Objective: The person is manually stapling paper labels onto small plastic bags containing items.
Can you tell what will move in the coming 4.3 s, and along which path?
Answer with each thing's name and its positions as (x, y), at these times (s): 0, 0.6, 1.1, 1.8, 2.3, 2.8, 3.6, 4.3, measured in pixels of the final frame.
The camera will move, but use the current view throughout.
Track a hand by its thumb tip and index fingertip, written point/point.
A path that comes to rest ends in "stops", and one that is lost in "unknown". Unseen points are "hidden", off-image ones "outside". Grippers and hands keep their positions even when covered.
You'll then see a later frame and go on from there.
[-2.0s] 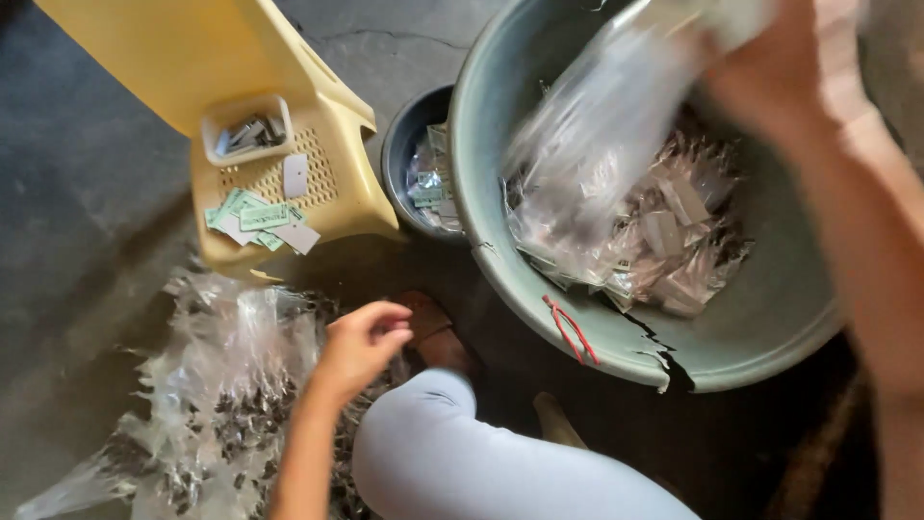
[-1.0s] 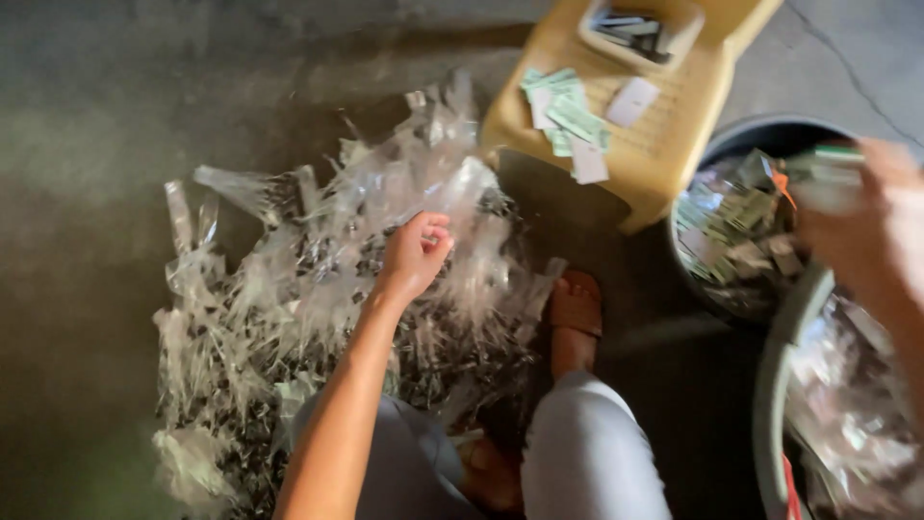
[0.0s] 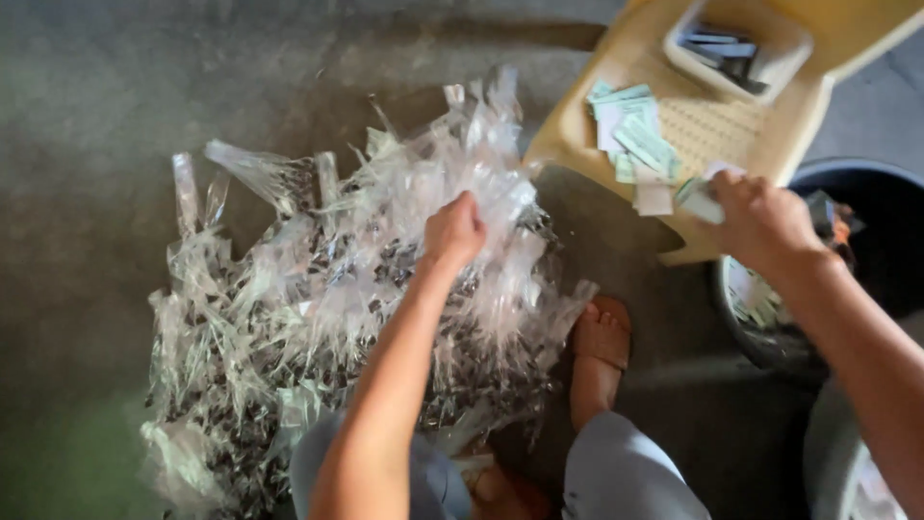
green and white stapler: (707, 195) (810, 299) outside outside (828, 248) (786, 270) outside outside
bundle of clear bags with paper label: hidden (661, 199) (803, 496) (744, 445) (652, 254) (666, 272) (774, 352) (872, 417)
left hand: (471, 221)/(469, 215) (641, 248)/(598, 240) (835, 497)/outside (761, 415)/(777, 402) (635, 221)/(639, 193) (491, 230)/(487, 232) (555, 171)/(495, 145) outside/(791, 442)
right hand: (700, 225)/(728, 200) (718, 295)/(774, 276) (889, 434)/outside outside/(923, 291) (747, 245)/(790, 226) (719, 269)/(745, 253) (918, 373)/outside outside

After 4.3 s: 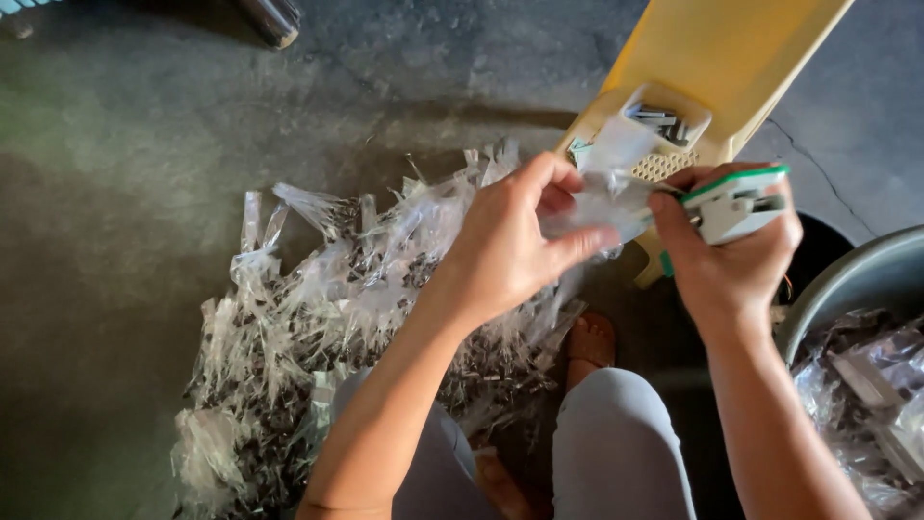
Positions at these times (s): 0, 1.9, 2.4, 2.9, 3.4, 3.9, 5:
green and white stapler: (733, 205) (638, 212) (634, 233) (630, 248) (648, 268) (650, 290) (681, 206)
bundle of clear bags with paper label: (614, 195) (559, 265) (547, 217) (565, 248) (572, 273) (573, 292) (559, 216)
left hand: (609, 240)/(574, 188) (569, 243)/(563, 235) (494, 225)/(495, 218) (436, 252)/(436, 247) (426, 266)/(420, 265) (432, 281)/(427, 272) (575, 224)/(566, 161)
right hand: (662, 203)/(701, 183) (660, 177)/(645, 186) unknown

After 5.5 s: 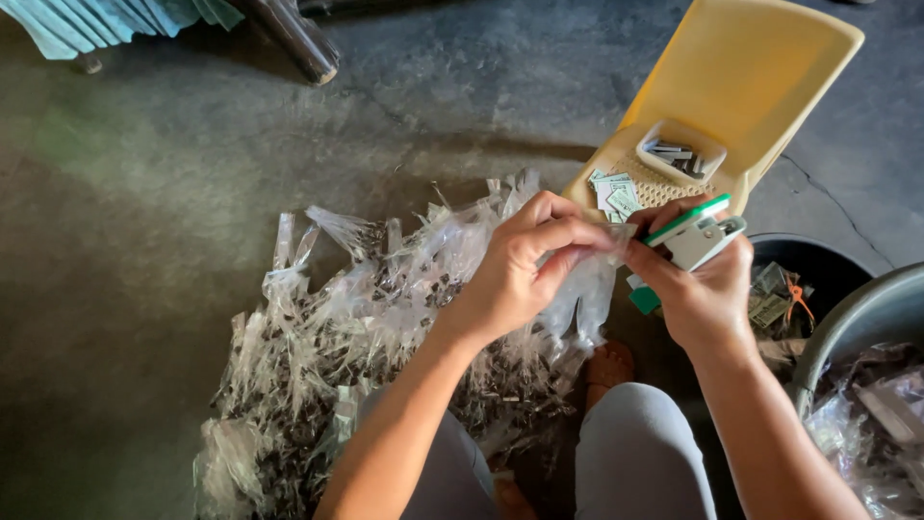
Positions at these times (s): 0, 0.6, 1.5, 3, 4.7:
green and white stapler: (690, 238) (667, 185) (673, 264) (657, 282) outside
bundle of clear bags with paper label: (589, 277) (596, 298) (590, 278) (591, 285) outside
left hand: (593, 259)/(611, 248) (606, 268)/(593, 245) (588, 265)/(566, 240) (594, 309)/(584, 253) (610, 387)/(620, 372)
right hand: (633, 254)/(658, 234) (645, 153)/(650, 196) (625, 269)/(650, 247) (617, 301)/(634, 282) outside

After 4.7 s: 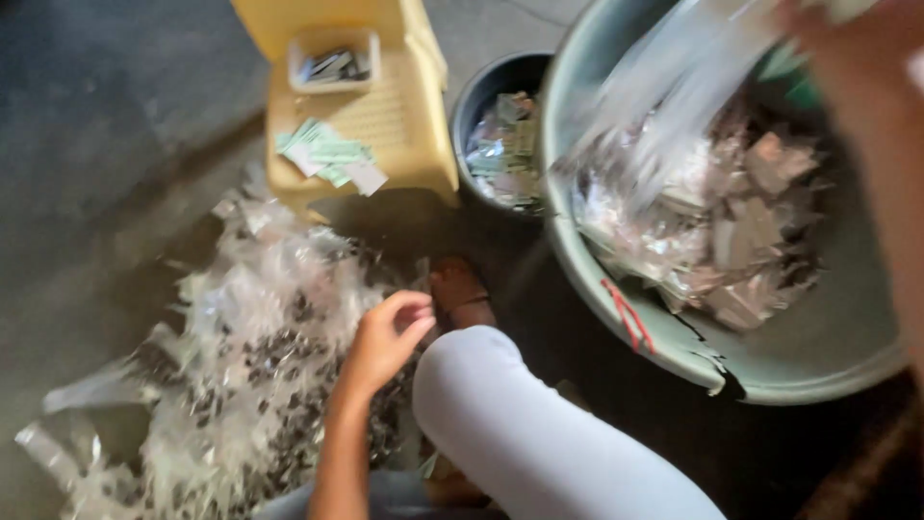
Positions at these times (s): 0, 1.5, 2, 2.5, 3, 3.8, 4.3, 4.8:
green and white stapler: (801, 51) (351, 144) (411, 127) (243, 176) (262, 201) (262, 154) (289, 151) (356, 181)
bundle of clear bags with paper label: hidden hidden (278, 298) (156, 272) (153, 330) (228, 351) (224, 296) (320, 217)
left hand: (427, 324)/(427, 303) (336, 327)/(329, 332) (301, 317)/(289, 323) (170, 347)/(144, 339) (129, 363)/outside (225, 315)/(160, 301) (231, 268)/(195, 268) (311, 317)/(311, 335)
right hand: (762, 29)/(851, 9) (373, 161)/(357, 138) (408, 163)/(406, 128) (221, 222)/(210, 198) (262, 265)/(223, 220) (212, 165)/(221, 144) (249, 166)/(263, 142) (343, 205)/(342, 185)

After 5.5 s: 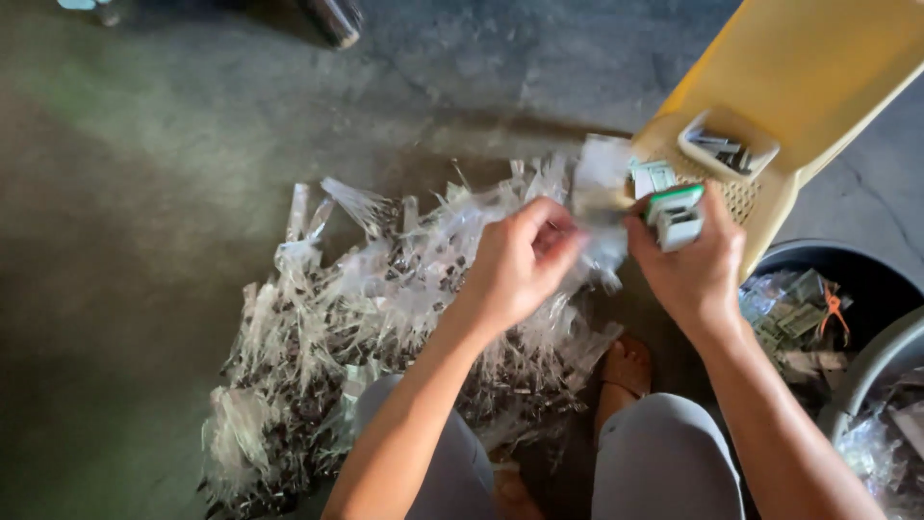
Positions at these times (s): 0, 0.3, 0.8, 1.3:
green and white stapler: (674, 215) (790, 204) (806, 228) (697, 188)
bundle of clear bags with paper label: (602, 209) (646, 223) (647, 260) (637, 276)
left hand: (586, 243)/(573, 234) (658, 237)/(640, 168) (631, 245)/(658, 225) (620, 265)/(627, 242)
right hand: (631, 222)/(655, 207) (707, 217)/(750, 185) (721, 237)/(765, 214) (679, 148)/(675, 179)

